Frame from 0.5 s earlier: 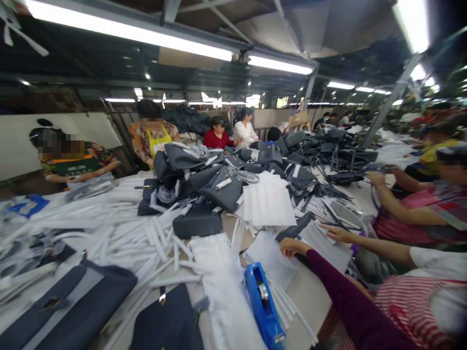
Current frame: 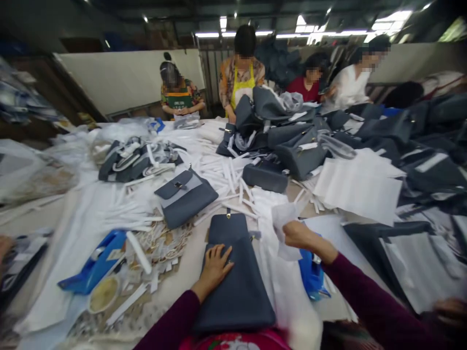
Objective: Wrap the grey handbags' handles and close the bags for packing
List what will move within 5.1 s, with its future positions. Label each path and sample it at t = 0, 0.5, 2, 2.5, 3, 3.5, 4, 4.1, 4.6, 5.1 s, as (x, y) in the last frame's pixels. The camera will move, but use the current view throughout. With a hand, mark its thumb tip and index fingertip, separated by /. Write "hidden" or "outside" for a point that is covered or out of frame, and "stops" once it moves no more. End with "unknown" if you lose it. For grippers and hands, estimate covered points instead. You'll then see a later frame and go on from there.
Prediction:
grey handbag with gold clasp: (233, 280) hidden (223, 271) stops
thin white protective sheet: hidden (222, 263) (228, 262) (228, 259) (228, 256) (228, 253) (229, 264) stops

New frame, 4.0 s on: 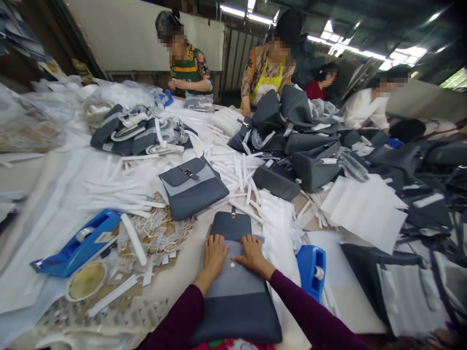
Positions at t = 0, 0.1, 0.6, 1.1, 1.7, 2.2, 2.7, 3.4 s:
grey handbag with gold clasp: (235, 287) (235, 287) (235, 287) (235, 287) (235, 287) (235, 287) (235, 287) (238, 275)
white foam strip: hidden hidden hidden hidden hidden hidden (270, 202) (227, 239)
right hand: (231, 256)/(241, 245) (232, 255)/(241, 246) (241, 249)/(237, 243) (238, 259)/(236, 245) (262, 223)/(259, 219) (260, 214)/(259, 211) (273, 206)/(271, 207) (243, 241)/(238, 242)

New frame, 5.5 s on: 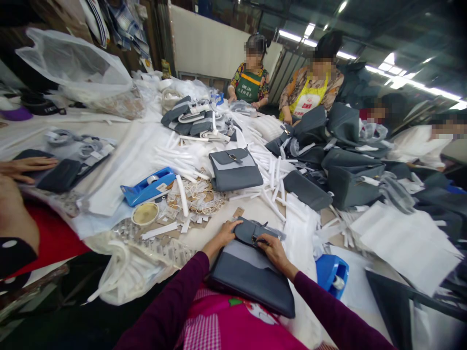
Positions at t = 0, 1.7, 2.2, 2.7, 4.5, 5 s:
grey handbag with gold clasp: (252, 270) (250, 273) (273, 227) (257, 234) (304, 224) (259, 238)
thin white protective sheet: (247, 255) (244, 256) (242, 252) (240, 247) hidden hidden
right hand: (260, 244)/(257, 245) (257, 248)/(254, 249) (254, 231)/(256, 234) (249, 244)/(247, 242) (264, 234)/(263, 222) (243, 262)/(239, 244)

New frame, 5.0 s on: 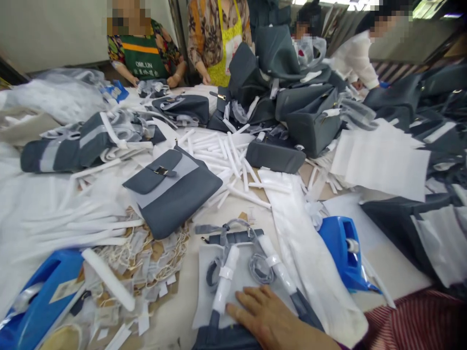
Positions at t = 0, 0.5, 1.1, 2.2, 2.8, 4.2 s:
grey handbag with gold clasp: (248, 306) (255, 321) outside outside outside (231, 347)
right hand: (246, 337)/(227, 309) outside/(235, 320) (313, 321)/(303, 313) (303, 324)/(298, 318) (310, 335)/(303, 328) outside/(228, 324)

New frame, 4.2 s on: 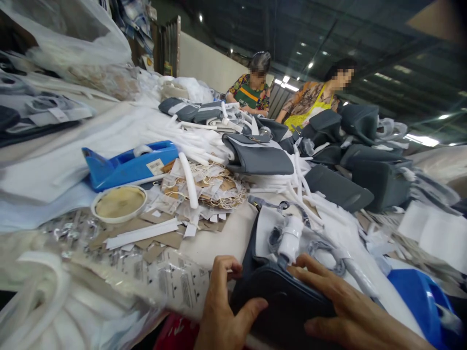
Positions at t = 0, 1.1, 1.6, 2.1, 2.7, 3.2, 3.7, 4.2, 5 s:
grey handbag with gold clasp: (292, 287) (307, 283) (401, 310) (340, 298) (330, 302) (304, 292) (315, 263) (311, 270) (299, 293)
left hand: (258, 298)/(247, 269) (291, 288)/(269, 256) unknown
right hand: (312, 321)/(286, 269) (461, 308)/(434, 284) outside/(402, 332) outside/(397, 302) (376, 311)/(383, 288) (340, 281)/(340, 268) (293, 279)/(302, 258) (297, 283)/(302, 260) (311, 259)/(310, 240)

